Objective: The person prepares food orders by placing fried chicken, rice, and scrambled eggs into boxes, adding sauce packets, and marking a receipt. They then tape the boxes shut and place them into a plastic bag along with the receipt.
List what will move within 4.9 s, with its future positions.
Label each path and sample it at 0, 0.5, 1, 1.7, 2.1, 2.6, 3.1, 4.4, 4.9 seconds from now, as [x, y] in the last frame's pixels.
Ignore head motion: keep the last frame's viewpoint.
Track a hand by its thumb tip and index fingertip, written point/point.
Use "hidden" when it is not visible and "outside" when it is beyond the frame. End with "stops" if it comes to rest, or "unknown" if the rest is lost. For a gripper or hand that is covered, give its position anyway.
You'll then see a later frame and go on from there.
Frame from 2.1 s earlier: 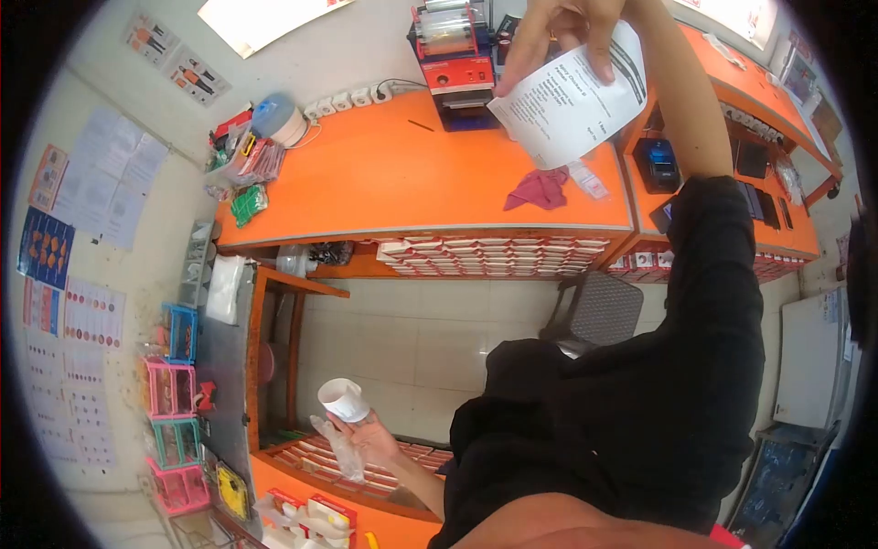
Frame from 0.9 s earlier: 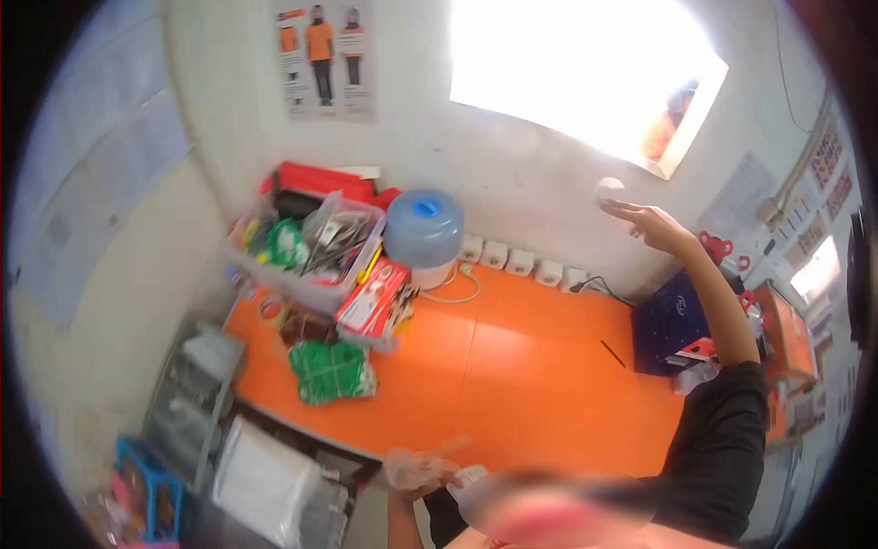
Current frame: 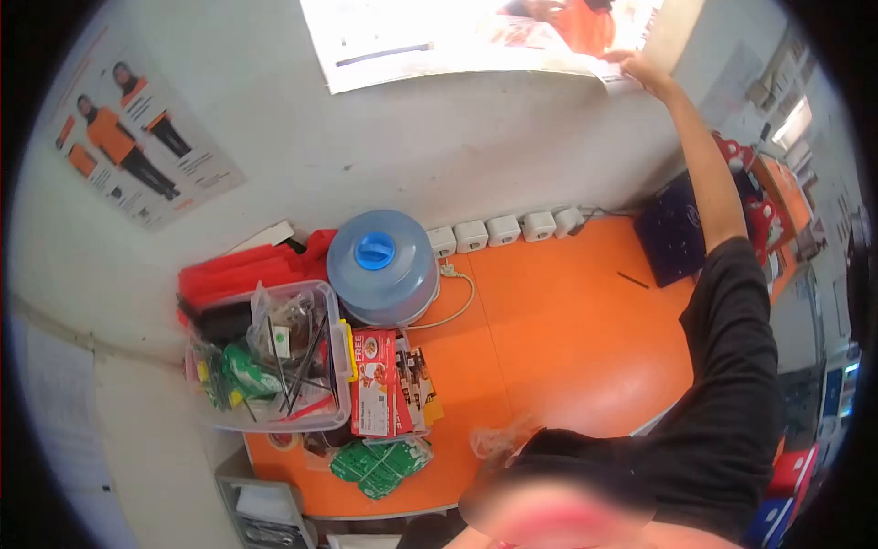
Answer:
white printed receipt: [617, 77] [617, 72] [679, 93] [679, 93] hidden hidden hidden hidden hidden
white printed receipt: [526, 463] [526, 459] [526, 456] [527, 454] [535, 457] outside outside outside hidden
clear plastic glove: [501, 439] [503, 441] [502, 444] [501, 439] [497, 461] outside outside hidden hidden
left hand: [478, 435]/[490, 429] [477, 431]/[490, 429] [511, 445]/[522, 445] [511, 430]/[524, 430] [505, 453]/[518, 444] outside outside outside unknown
right hand: [624, 69]/[601, 55] [623, 68]/[607, 57] [530, 398]/[528, 391] [505, 494]/[501, 480] [569, 536]/[559, 530] outside outside outside outside

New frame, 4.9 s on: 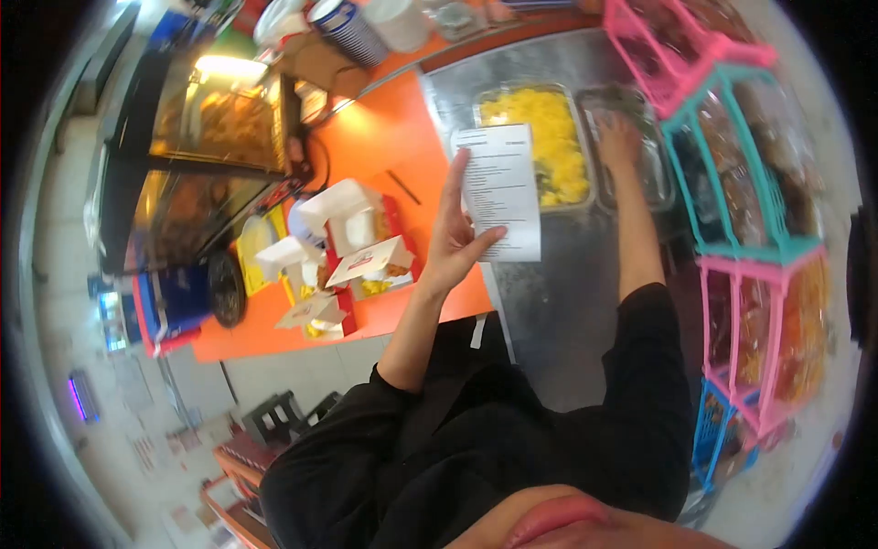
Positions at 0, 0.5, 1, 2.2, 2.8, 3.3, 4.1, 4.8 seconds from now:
white printed receipt: [499, 192] [332, 217] [239, 272] [349, 168] [248, 257] [202, 314] [272, 297] [445, 259]
green sauce packet: hidden [628, 125] [403, 306] hidden hidden [343, 232] stops
green sauce packet: hidden hidden hidden hidden [480, 165] [230, 316] hidden hidden
left hand: [506, 228]/[463, 150] [356, 254]/[295, 193] [258, 302]/[223, 248] [343, 197]/[316, 144] [250, 278]/[224, 245] [216, 328]/[185, 311] unknown
right hand: [605, 134]/[600, 112] [615, 143]/[616, 134] [354, 295]/[353, 287] [616, 121]/[613, 102] [486, 166]/[497, 148] [285, 288]/[288, 279] [290, 289]/[280, 279] [738, 309]/[748, 310]

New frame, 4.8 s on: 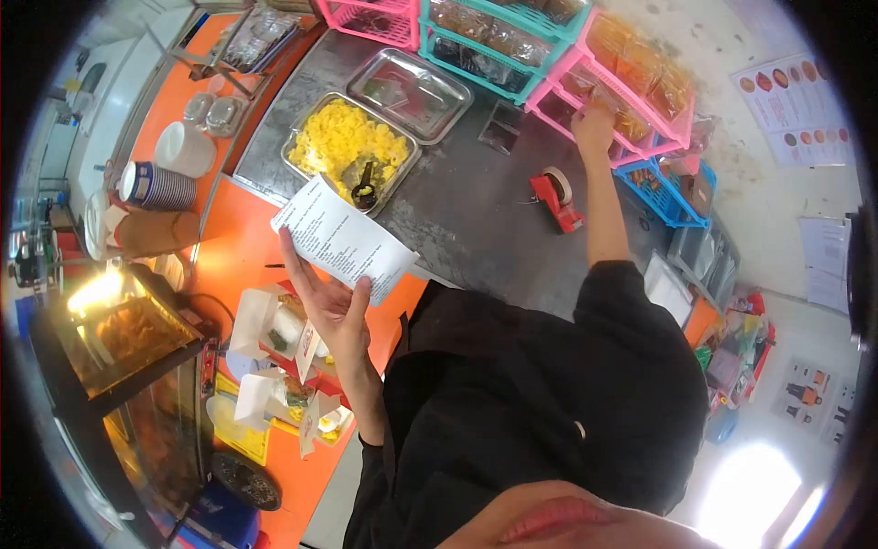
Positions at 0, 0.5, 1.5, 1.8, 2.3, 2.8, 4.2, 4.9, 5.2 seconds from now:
white printed receipt: [344, 239] [337, 242] [261, 440] [252, 417] [303, 294] [319, 267] [259, 339] [236, 389] [255, 495]
brownish orange sauce packet: hidden [597, 99] hidden hidden hidden [276, 320] stops
orange sauce packet: hidden hidden hidden hidden [668, 82] [668, 74] [336, 332] stops
orange sauce packet: hidden hidden hidden hidden hidden hidden [659, 90] [608, 44] [290, 347]
left hand: [369, 275]/[285, 231] [358, 275]/[279, 233] [276, 493]/[232, 495] [268, 474]/[218, 472] [317, 347]/[247, 301] [324, 357]/[242, 303] [287, 372]/[221, 351] [259, 419]/[204, 413] [273, 513]/[240, 523]
right hand: [577, 102]/[585, 96] [598, 102]/[606, 91] [279, 337]/[269, 335] [276, 348]/[268, 346] [651, 86]/[656, 84] [646, 60]/[658, 61] [641, 88]/[651, 85] [587, 62]/[595, 49] [276, 363]/[266, 344]

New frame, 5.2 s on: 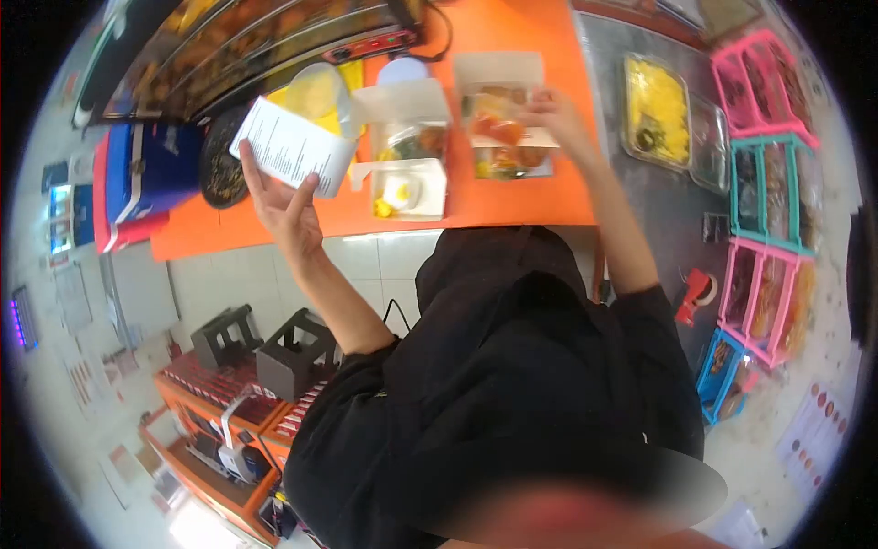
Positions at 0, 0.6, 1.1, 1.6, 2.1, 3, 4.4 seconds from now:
white printed receipt: [294, 147] [315, 177] [587, 187] [582, 139] stops
black pen: [550, 96] [550, 96] [589, 122] [631, 156] [594, 165] [594, 174] [599, 180]
orange sauce packet: [499, 121] [400, 143] stops
left hand: [322, 175]/[254, 137] [339, 221]/[298, 162] [566, 213]/[584, 178] [591, 189]/[575, 150] [580, 181]/[569, 160] stops
right hand: [528, 109]/[541, 93] [537, 116]/[537, 114] [540, 85]/[538, 68] [635, 148]/[623, 144] [576, 145]/[579, 150] [584, 152]/[584, 156] [587, 159]/[586, 165]

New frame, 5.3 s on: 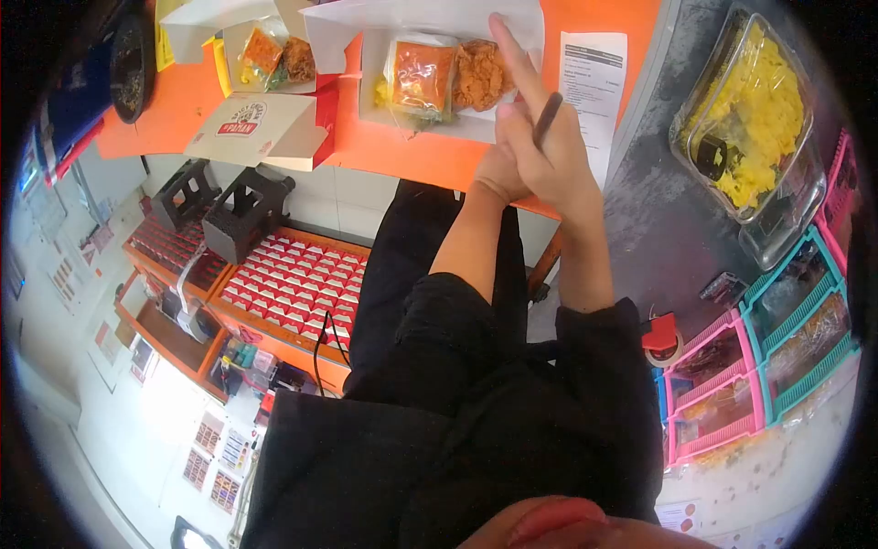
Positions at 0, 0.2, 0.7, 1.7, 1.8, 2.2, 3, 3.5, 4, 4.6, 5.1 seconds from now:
black pen: [545, 121] [585, 164] [596, 170] [607, 180] [613, 194] [586, 145] [589, 179] [590, 189] [595, 196] [584, 158] [585, 140]
left hand: [555, 142]/[559, 97] [565, 158]/[563, 108] [565, 161]/[559, 103] [563, 164]/[558, 104] [562, 162]/[557, 103] [561, 163]/[557, 102] [565, 173]/[562, 104] [566, 174]/[564, 105] [566, 173]/[566, 104] [565, 173]/[561, 104] [354, 130]/[306, 100]
right hand: [518, 109]/[512, 39] [572, 119]/[539, 78] [591, 124]/[584, 129] [607, 138]/[592, 142] [599, 151]/[582, 143] [557, 134]/[532, 87] [591, 139]/[589, 140] [595, 145]/[588, 149] [600, 150]/[590, 157] [602, 154]/[600, 138] [514, 112]/[522, 69]

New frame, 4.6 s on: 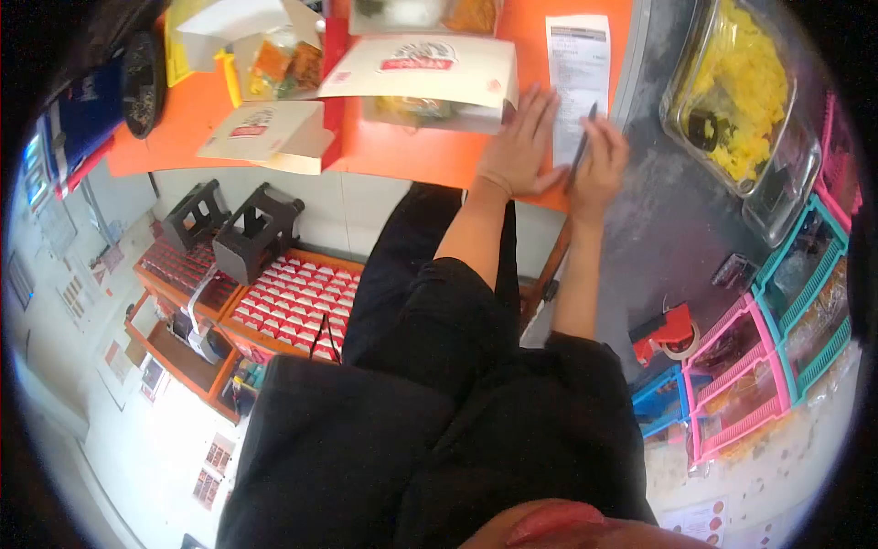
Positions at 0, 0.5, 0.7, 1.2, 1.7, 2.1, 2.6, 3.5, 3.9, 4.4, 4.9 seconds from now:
cardboard chicken meal box: [425, 82] [439, 77] [442, 71] [456, 99] [451, 109] [453, 103] [451, 107] [628, 323] [638, 359] [608, 326] [610, 316]
left hand: [564, 161]/[553, 93] [359, 118]/[315, 89] [338, 74]/[337, 37] [340, 100]/[356, 65] [410, 169]/[416, 91] [408, 135]/[446, 127] [450, 151]/[477, 98] [600, 337]/[650, 346] [613, 362]/[658, 379] [584, 337]/[630, 340] [619, 225]/[638, 205]
right hand: [597, 137]/[592, 121] [505, 93]/[508, 53] [508, 58]/[509, 37] [520, 96]/[517, 69] [450, 166]/[449, 81] [448, 162]/[431, 85] [467, 168]/[486, 111] [619, 350]/[617, 343] [615, 359]/[607, 346] [616, 359]/[622, 361] [626, 357]/[628, 346]

